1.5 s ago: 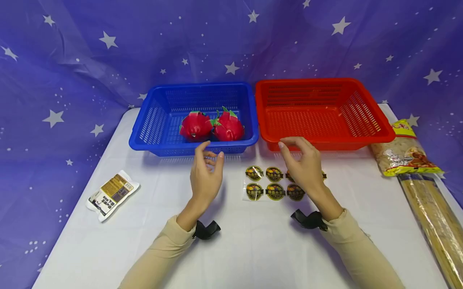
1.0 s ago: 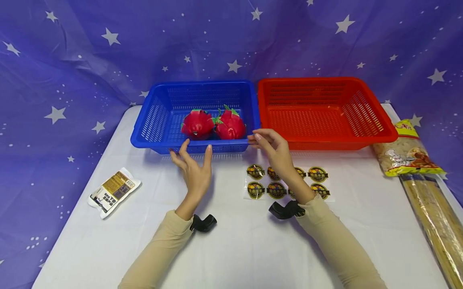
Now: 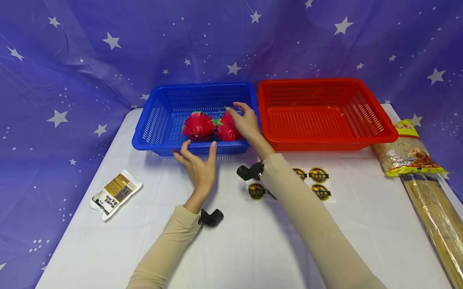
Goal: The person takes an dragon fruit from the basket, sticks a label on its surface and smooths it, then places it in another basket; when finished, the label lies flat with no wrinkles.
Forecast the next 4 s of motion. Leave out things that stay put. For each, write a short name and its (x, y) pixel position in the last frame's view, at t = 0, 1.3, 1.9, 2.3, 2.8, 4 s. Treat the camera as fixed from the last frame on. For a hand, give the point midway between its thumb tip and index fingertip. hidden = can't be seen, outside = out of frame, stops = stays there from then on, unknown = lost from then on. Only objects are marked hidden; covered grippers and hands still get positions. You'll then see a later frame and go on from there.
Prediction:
red dragon fruit with green tips: (228, 128) (226, 128) (226, 128) (225, 128) (223, 123) (239, 130)
right hand: (229, 103) (224, 120) (223, 122) (221, 119) (224, 111) (245, 113)

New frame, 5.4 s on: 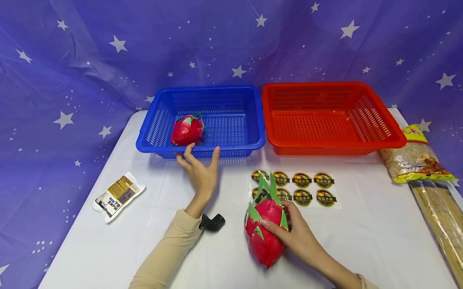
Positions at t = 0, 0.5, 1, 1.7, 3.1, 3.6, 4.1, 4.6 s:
left hand: (204, 146) (203, 146) (203, 147) (236, 162) (248, 177) (253, 183) stops
right hand: (268, 213) (269, 213) (275, 215) (300, 197) (272, 162) (269, 166) (264, 173) (262, 176)

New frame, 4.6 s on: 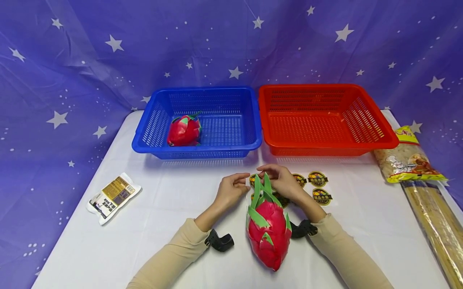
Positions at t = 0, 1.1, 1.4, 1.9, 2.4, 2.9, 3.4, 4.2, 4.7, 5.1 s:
red dragon fruit with green tips: (269, 233) (269, 233) (269, 233) (269, 233) (271, 233) (270, 231) (262, 211) (260, 206) (260, 205) (262, 199)
round black and gold label sticker: (256, 180) (267, 178) (276, 174) (298, 185) (299, 208) (291, 218) (282, 220) (274, 215) (274, 212) (275, 206)
left hand: (249, 183) (248, 181) (241, 173) (242, 185) (260, 216) (268, 222) (259, 204) (254, 199) (253, 199) (253, 194)
right hand: (258, 177) (265, 174) (276, 169) (299, 180) (297, 200) (290, 209) (281, 212) (278, 205) (275, 204) (283, 193)

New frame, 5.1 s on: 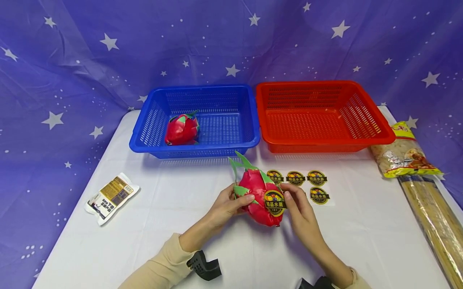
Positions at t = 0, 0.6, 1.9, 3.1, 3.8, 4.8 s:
red dragon fruit with green tips: (260, 197) (264, 200) (264, 202) (272, 223) (279, 227) (317, 138)
round black and gold label sticker: (274, 203) (280, 208) (280, 210) (283, 240) (290, 247) (325, 155)
left hand: (251, 192) (256, 195) (256, 195) (266, 209) (269, 213) (276, 136)
right hand: (282, 190) (279, 193) (271, 201) (279, 197) (280, 204) (327, 122)

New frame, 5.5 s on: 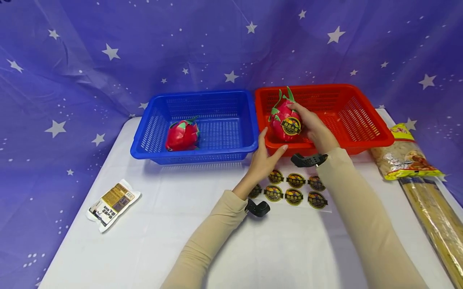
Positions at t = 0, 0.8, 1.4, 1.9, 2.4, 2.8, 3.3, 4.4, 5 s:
red dragon fruit with green tips: (286, 121) (281, 128) stops
round black and gold label sticker: (292, 126) (284, 136) stops
right hand: (288, 109) (279, 123) (280, 116) (276, 115) (253, 116) (230, 127) (200, 130) (193, 119) (188, 131)

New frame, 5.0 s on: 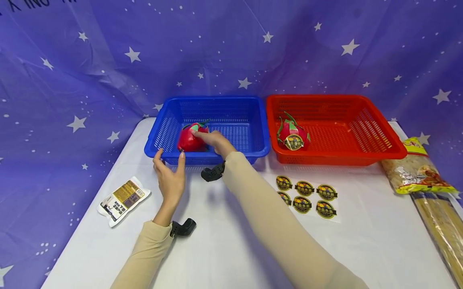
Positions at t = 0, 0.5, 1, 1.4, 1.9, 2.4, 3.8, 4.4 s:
red dragon fruit with green tips: (193, 137) (193, 138) (193, 138) (193, 138) (194, 139) (198, 138) (200, 128) (233, 179)
right hand: (201, 133) (197, 134) (195, 135) (193, 135) (194, 133) (197, 134) (208, 122) (247, 176)

